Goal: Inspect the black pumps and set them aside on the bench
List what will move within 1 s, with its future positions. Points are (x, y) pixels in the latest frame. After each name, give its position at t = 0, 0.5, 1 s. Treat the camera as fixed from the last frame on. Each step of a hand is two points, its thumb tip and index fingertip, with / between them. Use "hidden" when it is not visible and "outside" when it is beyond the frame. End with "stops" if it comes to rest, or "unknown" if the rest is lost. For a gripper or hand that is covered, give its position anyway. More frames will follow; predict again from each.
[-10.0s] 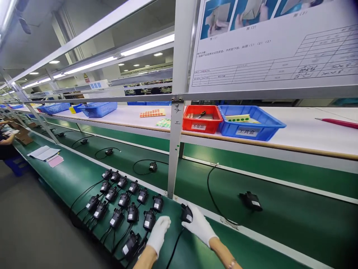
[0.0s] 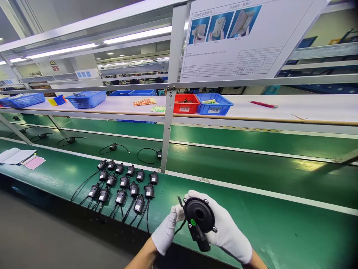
left hand: (176, 206)/(196, 204) (176, 218)/(196, 232) (171, 223)/(189, 248)
right hand: (193, 220)/(189, 196) (190, 226)/(186, 197) (197, 227)/(188, 198)

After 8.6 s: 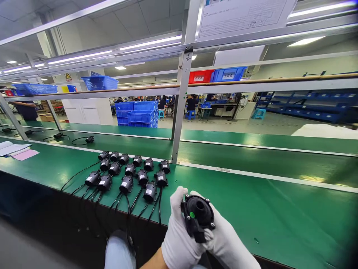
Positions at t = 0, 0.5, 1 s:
black pump with cable: (197, 214) (189, 214) (220, 167)
right hand: (188, 223)/(190, 196) (182, 222)/(176, 197) (218, 166)/(221, 182)

